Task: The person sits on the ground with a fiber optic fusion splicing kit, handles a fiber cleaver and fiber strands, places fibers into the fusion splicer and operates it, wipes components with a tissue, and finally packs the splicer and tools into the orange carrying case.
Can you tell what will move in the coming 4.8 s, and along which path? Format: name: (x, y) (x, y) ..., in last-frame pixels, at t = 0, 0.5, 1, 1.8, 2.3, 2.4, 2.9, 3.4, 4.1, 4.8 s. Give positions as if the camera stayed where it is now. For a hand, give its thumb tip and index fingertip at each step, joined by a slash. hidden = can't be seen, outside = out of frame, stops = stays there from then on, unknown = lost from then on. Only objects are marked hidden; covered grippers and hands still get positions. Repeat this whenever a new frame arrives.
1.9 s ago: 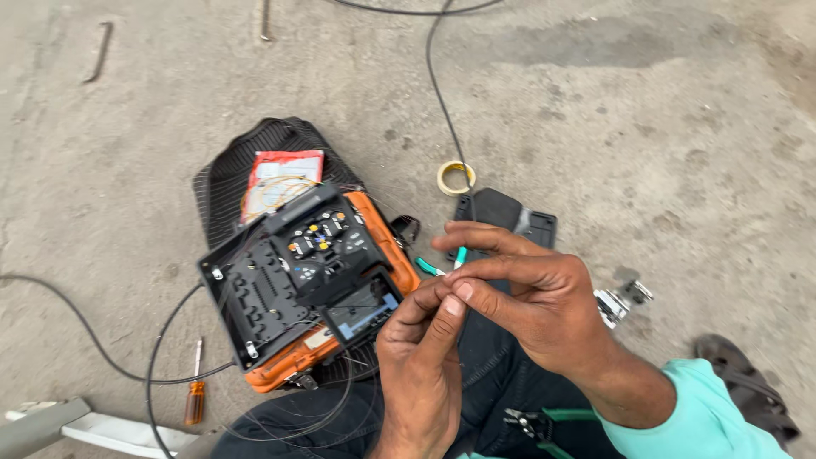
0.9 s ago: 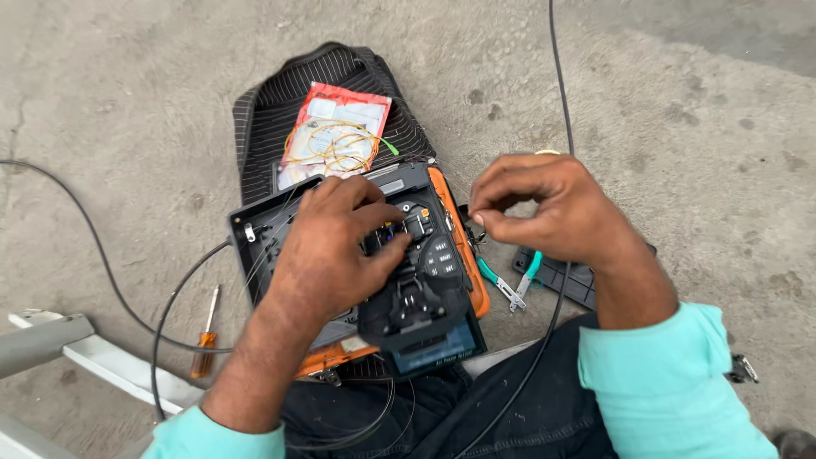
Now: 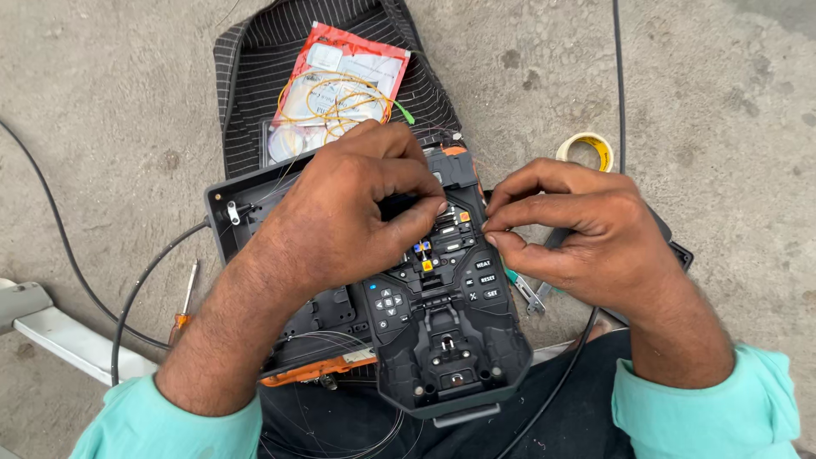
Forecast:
thin optical fiber strand: hidden hidden hidden hidden (332, 263) (291, 286) outside outside outside outside
left hand: (432, 213)/(430, 202) (430, 207)/(424, 196) (441, 238)/(435, 223) (367, 290)/(342, 242) (327, 271)/(328, 271) (285, 297)/(287, 293) outside outside outside outside
right hand: (496, 246)/(490, 223) (492, 240)/(487, 222) (494, 241)/(490, 224) (488, 252)/(474, 208) (396, 270)/(389, 255) (395, 278)/(386, 252) outside outside outside outside

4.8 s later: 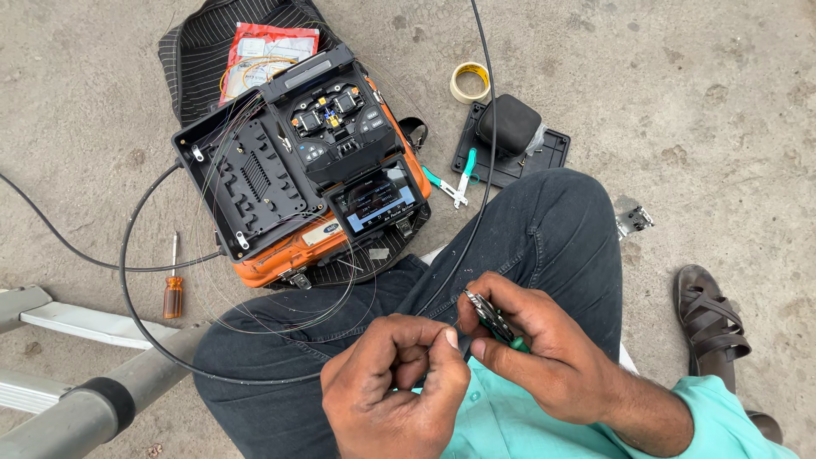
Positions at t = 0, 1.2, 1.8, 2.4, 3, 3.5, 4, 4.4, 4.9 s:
silver fiber cleaver: (631, 223) (631, 223) (631, 223) (631, 223) (630, 226) (711, 225) (531, 303) (518, 314) (524, 319)
dark green-handled fiber stripper: (495, 323) (523, 300) (644, 283) (579, 318) (648, 333) stops
thin optical fiber strand: (456, 329) (473, 353) (489, 344) (483, 334) (411, 323) (454, 300) (502, 354) (495, 355) (502, 350)
left hand: (450, 336)/(439, 336) (465, 356)/(446, 366) (479, 348)/(465, 352) (468, 340)/(459, 334) (411, 324)/(409, 318) (449, 288)/(443, 286) (497, 365)/(492, 346) (489, 364)/(489, 350) (497, 363)/(494, 346)
right hand: (481, 352)/(465, 325) (477, 310)/(485, 306) (501, 341)/(554, 311) (534, 349)/(545, 300) (601, 221)/(629, 218) (678, 250)/(733, 185) (551, 335)/(519, 250) (537, 338)/(507, 267) (542, 364)/(517, 272)

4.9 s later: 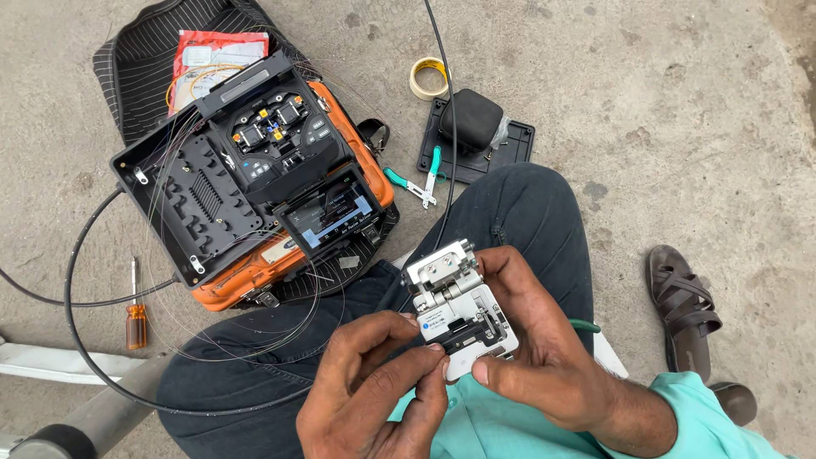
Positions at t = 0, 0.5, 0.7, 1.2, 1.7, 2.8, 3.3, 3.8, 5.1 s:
silver fiber cleaver: (463, 320) (466, 318) (462, 321) (455, 325) (450, 333) (496, 334) (498, 308) (519, 289) hidden
thin optical fiber strand: (445, 353) (449, 356) (437, 364) (428, 355) hidden hidden (465, 365) (450, 350) (195, 149)
left hand: (443, 367)/(436, 351) (449, 367)/(435, 343) (436, 373)/(413, 336) (426, 364)/(423, 330) (411, 354)/(402, 273) (506, 387)/(487, 315) (462, 368)/(435, 305) (442, 353)/(434, 347) (192, 155)/(186, 151)
right hand: (482, 365)/(457, 270) (475, 335)/(463, 272) (475, 340)/(460, 275) (473, 376)/(450, 280) (471, 377)/(448, 281) (460, 395)/(464, 265) (511, 358)/(477, 262) (529, 330)/(496, 235) (246, 124)/(228, 94)

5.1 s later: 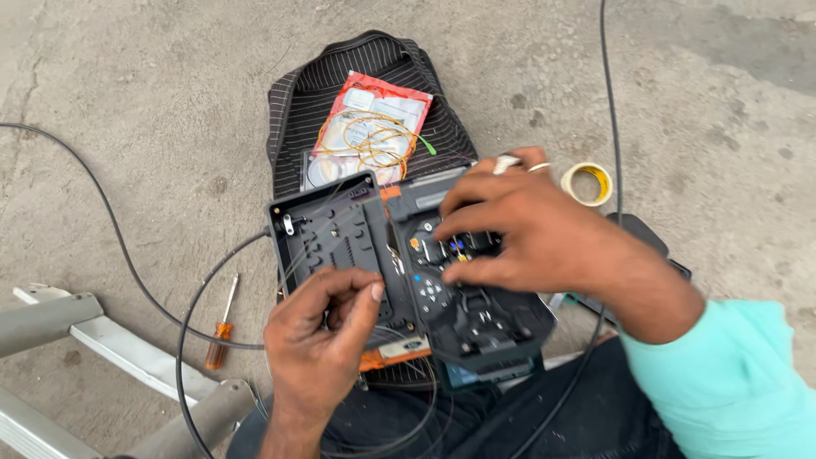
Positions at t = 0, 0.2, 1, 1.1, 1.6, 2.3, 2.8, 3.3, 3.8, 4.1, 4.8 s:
black fusion splicer's hinged cover: (490, 328) (490, 328) (490, 328) (490, 328) (490, 328) (490, 328) (490, 328) (490, 328) (490, 328) (479, 325) (459, 234)
thin optical fiber strand: (381, 282) (378, 276) (397, 263) (399, 260) (409, 253) (412, 250) stops
left hand: (377, 289)/(372, 283) (371, 284)/(366, 275) (391, 270)/(386, 260) (394, 268)/(388, 255) (403, 260)/(402, 247) (404, 258)/(405, 244) stops
right hand: (452, 282)/(444, 242) (438, 269)/(432, 246) (514, 201)/(517, 188) (560, 147)/(556, 143) (519, 203)/(459, 179) (518, 199)/(458, 181) (528, 200)/(461, 184) (549, 207)/(458, 185) (519, 301)/(490, 229) (517, 372)/(489, 304) (464, 221)/(455, 191)

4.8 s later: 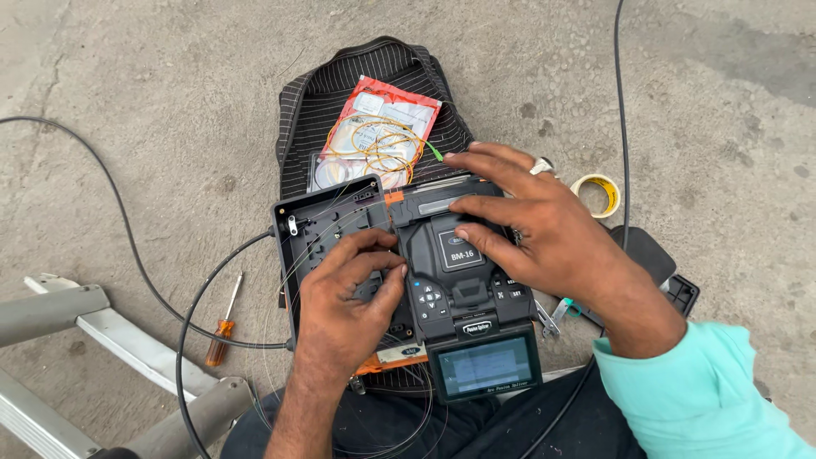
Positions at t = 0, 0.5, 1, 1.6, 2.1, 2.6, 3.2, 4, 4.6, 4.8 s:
left hand: (401, 272)/(401, 256) outside/(294, 419) outside outside outside outside outside outside outside outside
right hand: (462, 240)/(454, 210) (719, 327)/(731, 262) (576, 362)/(559, 341) (557, 355)/(542, 343) (570, 373)/(550, 362) (565, 397)/(548, 370) (550, 397)/(517, 353) (540, 406)/(519, 347) (533, 407)/(517, 351) (602, 378)/(602, 352)

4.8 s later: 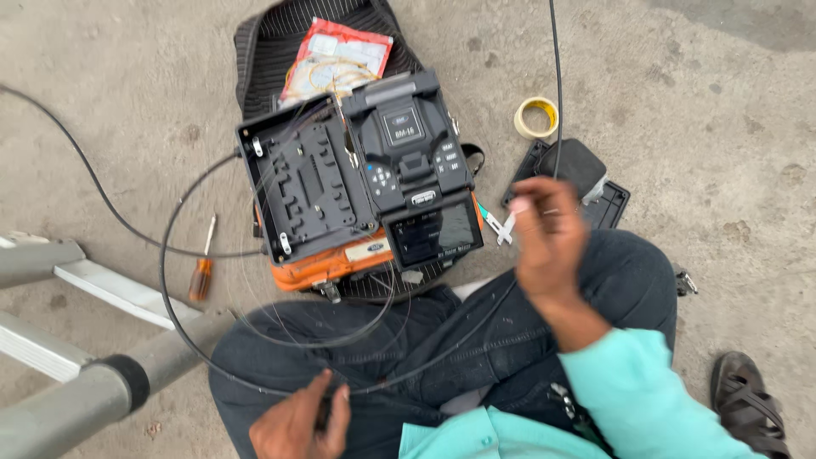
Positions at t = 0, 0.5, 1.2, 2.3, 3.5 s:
dark green-handled fiber stripper: (573, 409) (573, 409) (573, 409) (573, 409) (614, 406)
black fusion splicer's hinged cover: (402, 128) (401, 134) (413, 188) stops
thin optical fiber strand: hidden hidden (464, 119) (599, 338) (607, 398)
left hand: (344, 381)/(328, 365) (408, 119)/(382, 87) (435, 141)/(425, 115) (580, 350)/(591, 343) (606, 411)/(599, 406)
right hand: (514, 201)/(516, 187) (468, 132)/(458, 107) (469, 123)/(468, 113) (618, 402)/(643, 353) (601, 430)/(588, 393)

